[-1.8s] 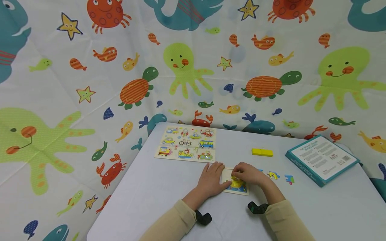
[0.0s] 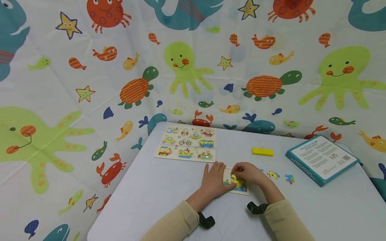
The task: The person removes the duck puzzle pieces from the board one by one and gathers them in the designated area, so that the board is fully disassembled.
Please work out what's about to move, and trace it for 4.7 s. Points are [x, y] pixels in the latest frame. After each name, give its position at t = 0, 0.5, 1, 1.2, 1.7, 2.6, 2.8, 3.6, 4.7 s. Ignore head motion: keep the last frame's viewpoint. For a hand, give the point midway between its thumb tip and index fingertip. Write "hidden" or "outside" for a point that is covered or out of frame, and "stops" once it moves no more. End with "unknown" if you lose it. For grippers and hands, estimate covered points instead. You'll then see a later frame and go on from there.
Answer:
yellow duck-body puzzle piece: [234, 179] [235, 179] [242, 175] [250, 175] [267, 178] [276, 185] [276, 186] [275, 185] hidden
right hand: [232, 175] [231, 175] [239, 170] [247, 169] [264, 172] [272, 180] [272, 180] [267, 176] [238, 175]

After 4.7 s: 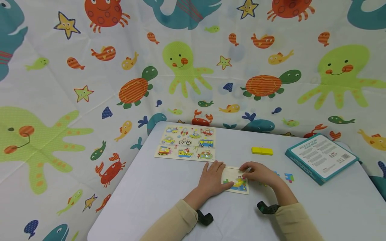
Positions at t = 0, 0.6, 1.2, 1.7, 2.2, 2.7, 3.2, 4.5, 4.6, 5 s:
pale yellow puzzle piece with red spots: [242, 179] [241, 179] [241, 179] [241, 179] [240, 180] [240, 180] [239, 180] [251, 174] [255, 174] [271, 177]
right hand: [238, 174] [237, 178] [237, 179] [237, 179] [237, 176] [237, 178] [236, 177] [248, 170] [252, 171] [267, 172]

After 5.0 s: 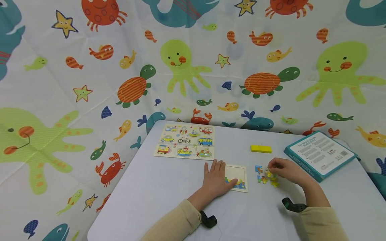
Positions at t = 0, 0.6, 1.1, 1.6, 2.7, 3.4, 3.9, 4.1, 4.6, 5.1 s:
pale yellow puzzle piece with red spots: [270, 175] [284, 181] [289, 184] stops
right hand: [266, 170] [281, 177] [284, 181] [284, 181] [285, 178] [261, 169] [240, 169] [234, 170] [224, 174] [221, 178]

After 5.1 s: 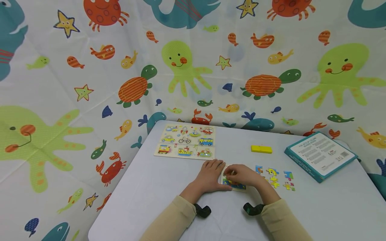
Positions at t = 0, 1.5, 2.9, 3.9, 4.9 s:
blue and green corner puzzle piece: [227, 181] [227, 181] [230, 180] [256, 181] [265, 192]
right hand: [222, 178] [223, 178] [228, 174] [254, 176] [261, 188]

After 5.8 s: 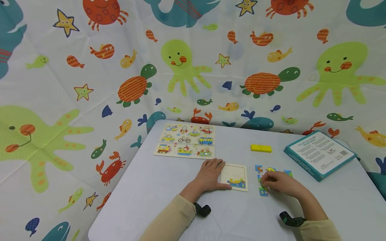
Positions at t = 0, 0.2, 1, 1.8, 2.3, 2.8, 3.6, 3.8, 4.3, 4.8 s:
right hand: [259, 185] [258, 183] [237, 174] [227, 177] [227, 179] [228, 180] [229, 180] [229, 179] [229, 178] [234, 173]

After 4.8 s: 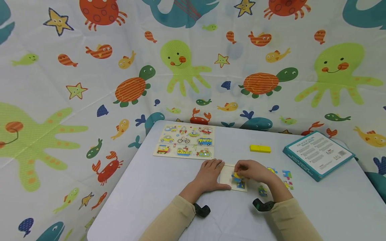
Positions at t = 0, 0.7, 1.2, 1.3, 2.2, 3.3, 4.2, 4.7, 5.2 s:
yellow and blue edge puzzle piece: [237, 178] [260, 179] [273, 186] [275, 188] [277, 193] [276, 193] [276, 193] hidden hidden
right hand: [233, 174] [255, 176] [269, 183] [270, 185] [273, 191] [263, 181] [238, 175] [235, 178] [235, 182]

